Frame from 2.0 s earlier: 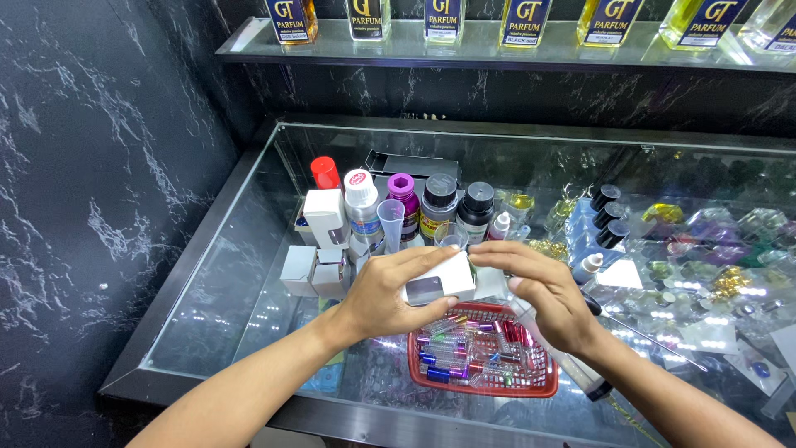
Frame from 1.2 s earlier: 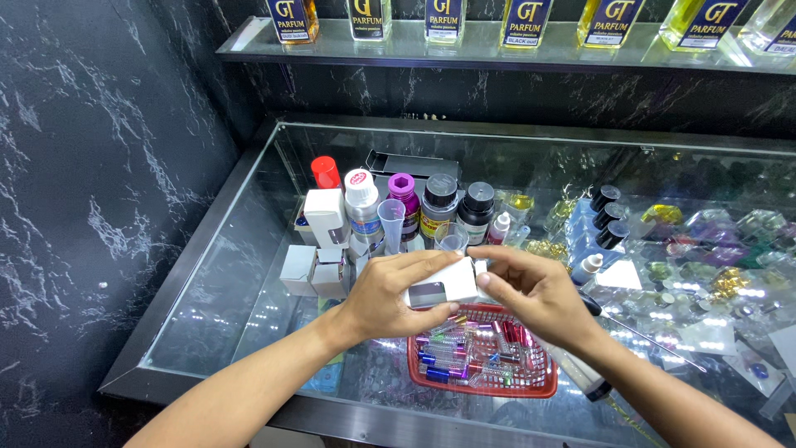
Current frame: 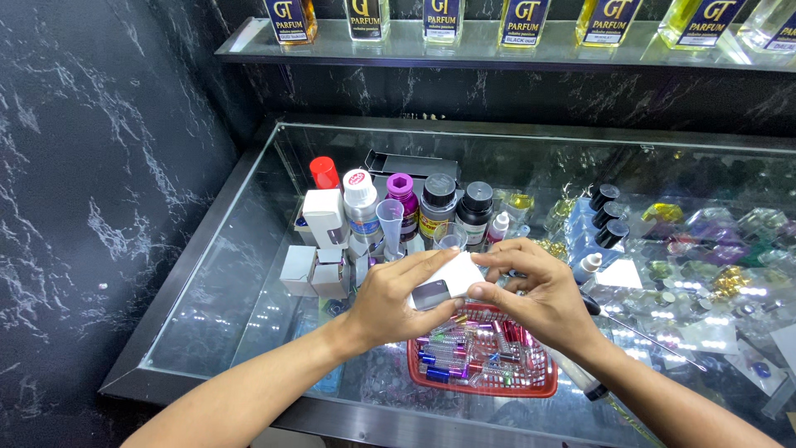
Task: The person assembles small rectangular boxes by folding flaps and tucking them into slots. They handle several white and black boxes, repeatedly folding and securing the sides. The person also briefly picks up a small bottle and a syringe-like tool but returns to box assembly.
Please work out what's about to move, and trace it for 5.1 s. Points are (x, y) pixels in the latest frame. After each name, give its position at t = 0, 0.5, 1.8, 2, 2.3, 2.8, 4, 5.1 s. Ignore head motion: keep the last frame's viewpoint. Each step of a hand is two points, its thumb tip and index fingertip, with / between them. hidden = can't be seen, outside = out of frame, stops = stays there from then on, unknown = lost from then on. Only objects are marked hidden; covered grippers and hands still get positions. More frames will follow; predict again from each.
small white box with window: (444, 283) (455, 282) (465, 270) (465, 271) (468, 273) (471, 274) (425, 281) (225, 223)
left hand: (458, 300)/(463, 249) (452, 284)/(461, 246) (451, 280)/(467, 273) (455, 284)/(469, 276) (454, 283)/(467, 274) (453, 286)/(464, 273) (422, 289)/(439, 275) (309, 249)/(302, 220)
right hand: (476, 292)/(476, 259) (482, 276)/(483, 246) (484, 283)/(481, 274) (482, 285)/(479, 277) (484, 283)/(480, 276) (485, 281)/(482, 274) (462, 299)/(452, 269) (315, 249)/(307, 224)

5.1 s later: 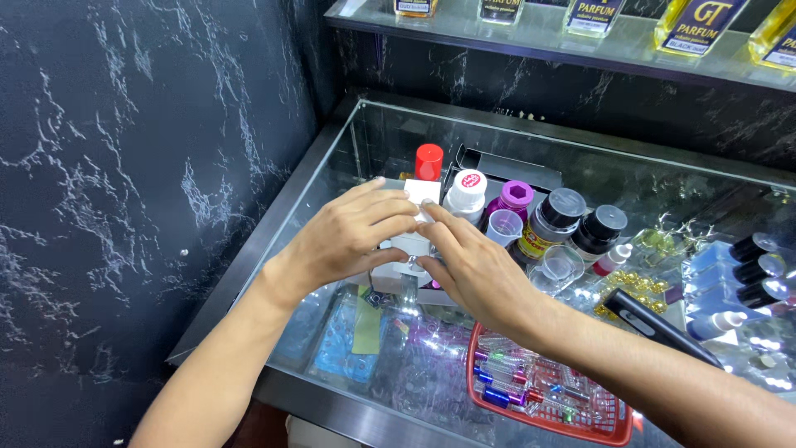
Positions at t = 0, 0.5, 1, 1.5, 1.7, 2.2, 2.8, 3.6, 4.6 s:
small white box with window: (408, 239) (402, 243) (420, 244) (440, 246) stops
small black box with window: hidden hidden hidden hidden (521, 253) (547, 260) (554, 243) (552, 296) (551, 320)
left hand: (413, 256)/(415, 226) (418, 267)/(415, 230) (461, 249)/(452, 240) (497, 245)/(480, 267) (527, 252)/(493, 292) (567, 272)/(498, 304) (547, 262)/(529, 251) (573, 348)/(576, 339) (550, 341)/(550, 312)
right hand: (423, 258)/(420, 231) (419, 265)/(411, 225) (458, 265)/(454, 230) (545, 243)/(520, 261) (567, 235)/(547, 272) (567, 228)/(554, 284) (614, 235)/(564, 270) (608, 367)/(607, 338) (568, 351)/(581, 343)

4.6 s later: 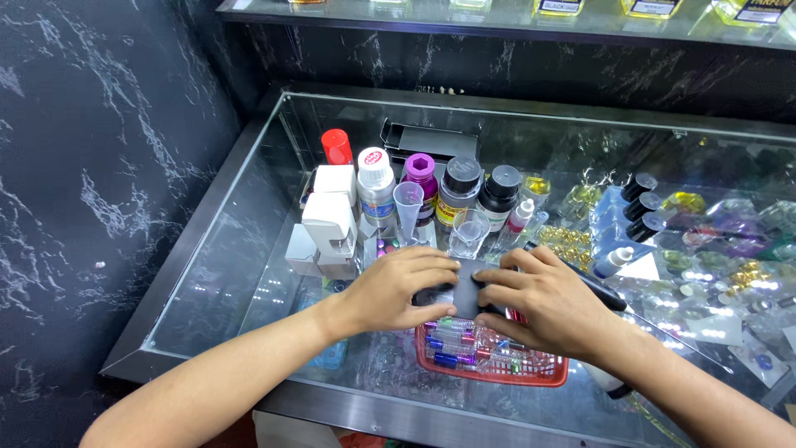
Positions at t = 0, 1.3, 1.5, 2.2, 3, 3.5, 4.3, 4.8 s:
small black box with window: (460, 289) (465, 286) (467, 279) (463, 269) (466, 270) (468, 270) (463, 272) (471, 281)
left hand: (457, 309)/(458, 282) (461, 308)/(462, 264) (468, 305)/(469, 254) (472, 292)/(470, 237) (474, 295)/(474, 237) (476, 295)/(477, 238) (478, 297)/(477, 239) (481, 304)/(486, 253)
right hand: (478, 318)/(492, 308) (480, 321)/(483, 255) (492, 313)/(496, 247) (500, 280)/(494, 247) (519, 265)/(490, 246) (514, 271)/(496, 245) (499, 280)/(495, 272) (491, 303)/(490, 247)

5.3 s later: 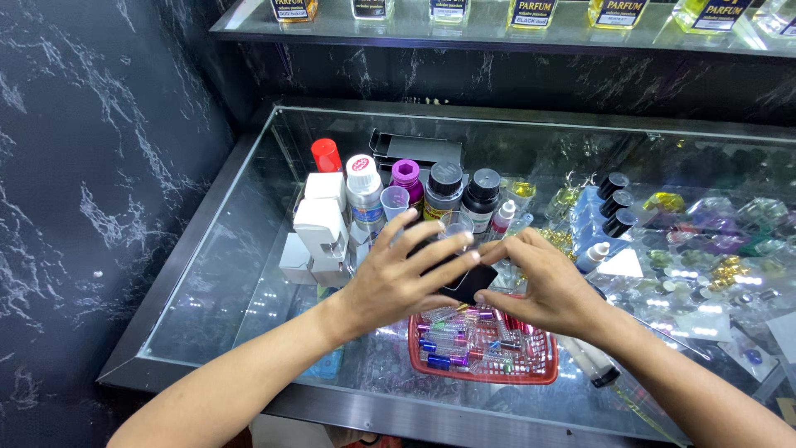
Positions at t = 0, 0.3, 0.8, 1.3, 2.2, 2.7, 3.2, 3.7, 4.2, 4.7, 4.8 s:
small black box with window: (465, 280) (471, 260) (466, 275) (459, 279) (454, 267) (458, 274) (469, 275) (509, 240) stops
square glass perfume bottle with black cap: (602, 233) (602, 233) (602, 233) (602, 233) (602, 233) (602, 233) (602, 233) (602, 233) (602, 233) (551, 217) (551, 217)
left hand: (466, 302)/(479, 256) (465, 295)/(457, 218) (470, 306)/(477, 253) (472, 310)/(472, 252) (462, 292)/(472, 228) (465, 303)/(464, 224) (482, 302)/(477, 239) (512, 273)/(521, 205) (499, 264)/(513, 218) stops
right hand: (482, 293)/(480, 260) (480, 288)/(483, 258) (476, 290)/(489, 273) (489, 274)/(486, 241) (497, 282)/(478, 232) (486, 305)/(472, 238) (488, 301)/(481, 244) (584, 219)/(572, 181) (557, 220)/(550, 187) (546, 229)/(553, 200) (546, 227)/(553, 200)

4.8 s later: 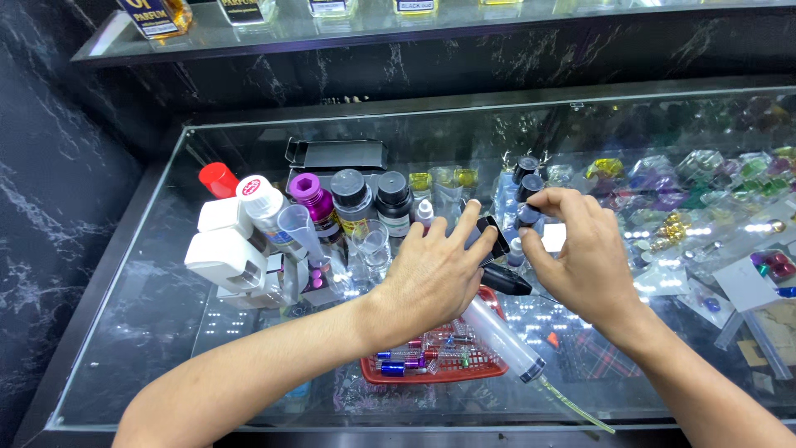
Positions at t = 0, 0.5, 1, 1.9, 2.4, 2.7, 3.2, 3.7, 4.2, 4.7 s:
small black box with window: (485, 240) (491, 258) (464, 276) (456, 291) (456, 290) (451, 287) (444, 286) (439, 287) stops
square glass perfume bottle with black cap: (519, 225) (538, 213) (516, 234) (509, 247) (507, 251) (498, 256) (492, 260) (473, 269) (465, 268) hidden
left hand: (478, 272)/(492, 230) (501, 287)/(504, 233) (482, 303)/(472, 252) (471, 309)/(470, 262) (473, 309)/(466, 256) (478, 332)/(458, 244) (464, 305)/(455, 247) (462, 306)/(458, 241) (466, 312)/(458, 244) (461, 308)/(470, 255)
right hand: (525, 233)/(531, 206) (557, 213)/(574, 175) (565, 203)/(563, 178) (542, 236)/(548, 197) (526, 254)/(540, 205) (514, 260)/(529, 216) (503, 273)/(523, 224) (490, 281)/(499, 237) (485, 291)/(473, 279) (479, 278)/(469, 267)

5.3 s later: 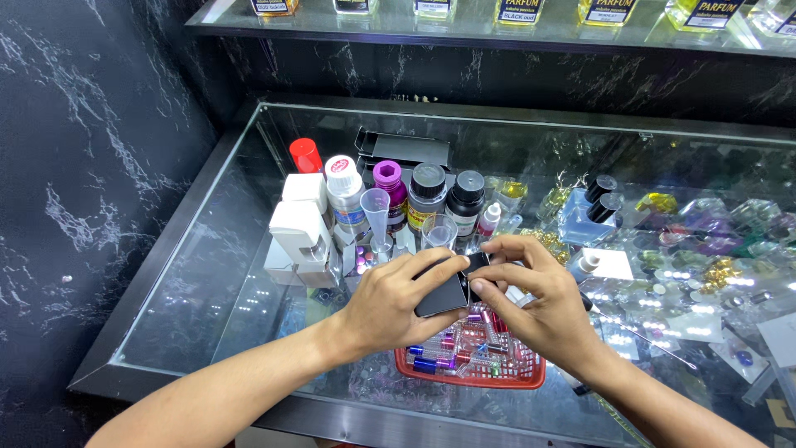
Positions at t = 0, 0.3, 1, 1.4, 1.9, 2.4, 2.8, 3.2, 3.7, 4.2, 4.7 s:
small black box with window: (443, 291) (444, 293) (445, 292) (444, 293) (440, 293) (440, 293) (442, 290) (445, 275) (447, 267) (449, 263) (462, 267)
left hand: (463, 309)/(471, 256) (463, 310)/(471, 259) (465, 310)/(464, 249) (465, 309)/(462, 248) (464, 332)/(461, 258) (460, 329)/(433, 283) (447, 302)/(442, 273) (434, 284)/(426, 251) (432, 279)/(409, 237) (453, 285)/(405, 256) (447, 274)/(451, 252)
right hand: (480, 282)/(474, 275) (486, 278)/(475, 266) (473, 284)/(469, 262) (473, 287)/(465, 264) (479, 300)/(460, 263) (477, 297)/(459, 277) (476, 301)/(475, 268) (484, 280)/(480, 260) (478, 280)/(478, 243) (465, 290)/(476, 268) (482, 273)/(487, 245)

